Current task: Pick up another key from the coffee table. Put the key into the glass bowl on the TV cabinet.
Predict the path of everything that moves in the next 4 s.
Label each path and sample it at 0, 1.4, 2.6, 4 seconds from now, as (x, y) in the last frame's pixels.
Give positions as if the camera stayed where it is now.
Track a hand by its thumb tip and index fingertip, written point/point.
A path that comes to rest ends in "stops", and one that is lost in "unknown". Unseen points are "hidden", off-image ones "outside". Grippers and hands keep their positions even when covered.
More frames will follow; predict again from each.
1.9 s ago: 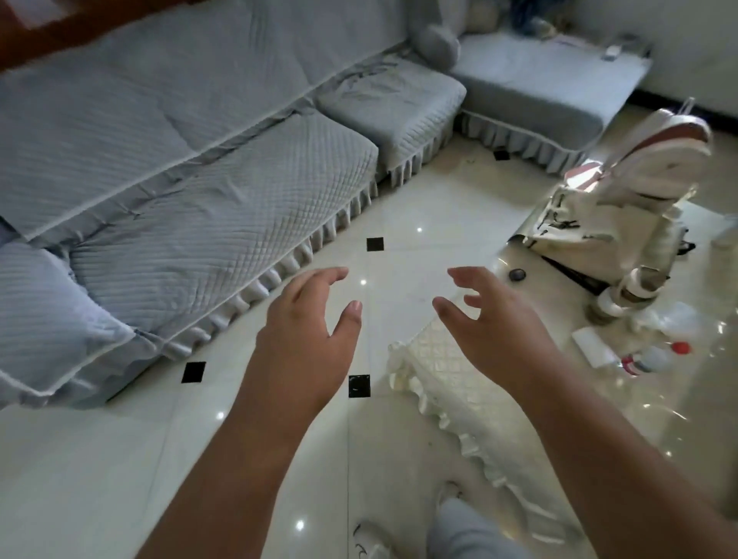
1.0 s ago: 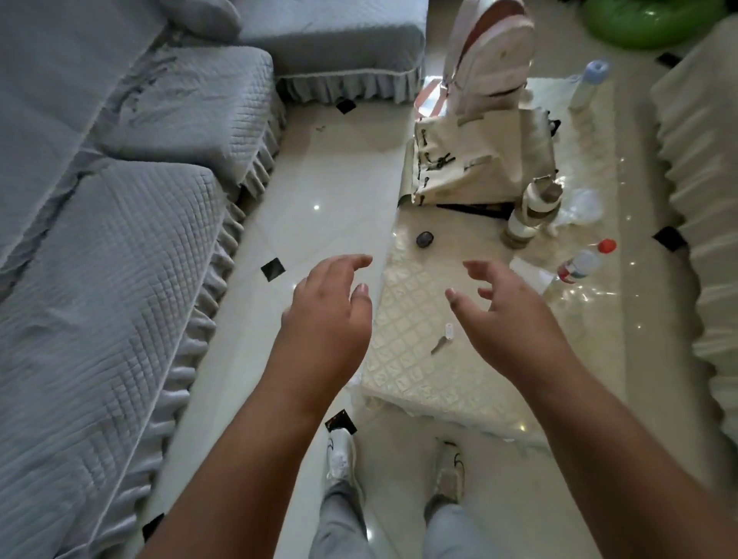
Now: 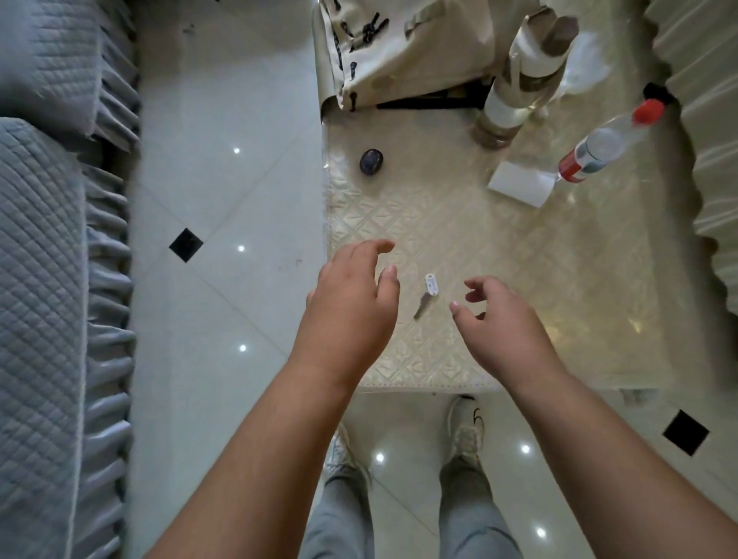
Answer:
metal key with white tag: (428, 295) (425, 310) hidden hidden
left hand: (391, 265)/(392, 240) (407, 255)/(405, 237) unknown
right hand: (453, 299)/(466, 278) (433, 300)/(435, 302) unknown

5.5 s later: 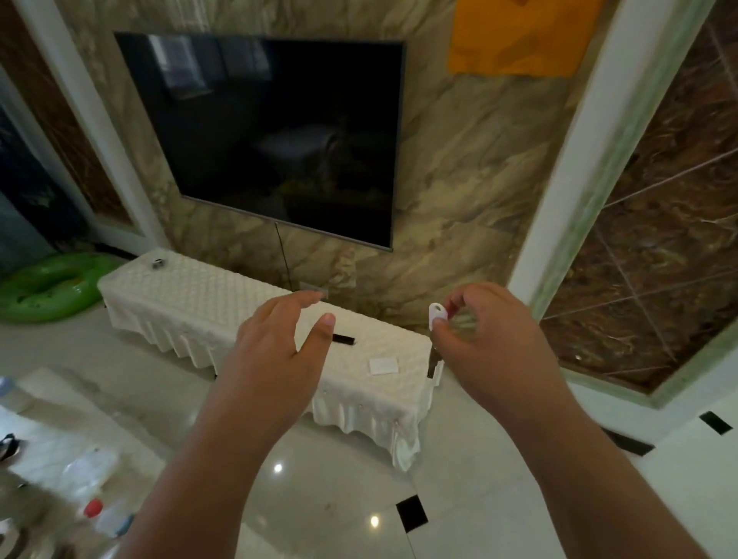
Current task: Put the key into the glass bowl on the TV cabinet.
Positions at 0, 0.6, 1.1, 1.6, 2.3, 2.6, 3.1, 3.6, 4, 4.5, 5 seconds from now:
metal key with white tag: (436, 338) (373, 229) (305, 245) (190, 223) (93, 192) (61, 180) (4, 173) outside (9, 142) (54, 129) (81, 141)
left hand: (328, 314)/(324, 286) (323, 231)/(306, 221) (266, 254)/(243, 250) (139, 233)/(122, 232) (41, 199)/(23, 197) (15, 183)/outside outside outside outside (22, 127)/(23, 127) (55, 134)/(62, 134)
right hand: (433, 310)/(445, 321) (363, 219)/(370, 217) (292, 231)/(297, 231) (182, 212)/(188, 211) (82, 185)/(89, 185) (52, 172)/(59, 174) outside/(5, 170) outside (8, 141)/(14, 142) (53, 130)/(57, 130) (81, 139)/(83, 141)

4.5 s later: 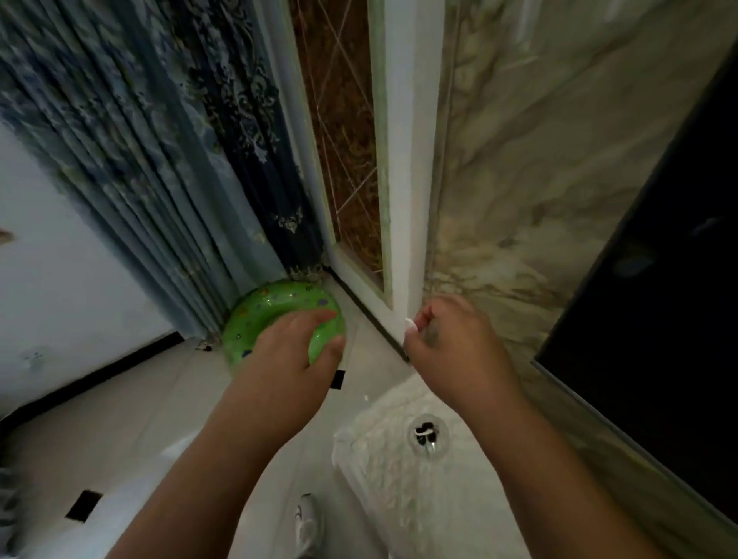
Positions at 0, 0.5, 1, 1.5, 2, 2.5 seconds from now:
metal key with white tag: (412, 327) (434, 300) (447, 394) (429, 419) (426, 434) (427, 433)
left hand: (339, 335)/(336, 311) (383, 276)/(392, 264) (412, 332)/(423, 324) (411, 364)/(419, 357) (404, 394)/(411, 387) (413, 399)/(419, 394)
right hand: (408, 325)/(419, 334) (436, 294)/(442, 305) (448, 391)/(450, 397) (433, 418)/(435, 421) (431, 429)/(434, 434) (434, 435)/(434, 433)

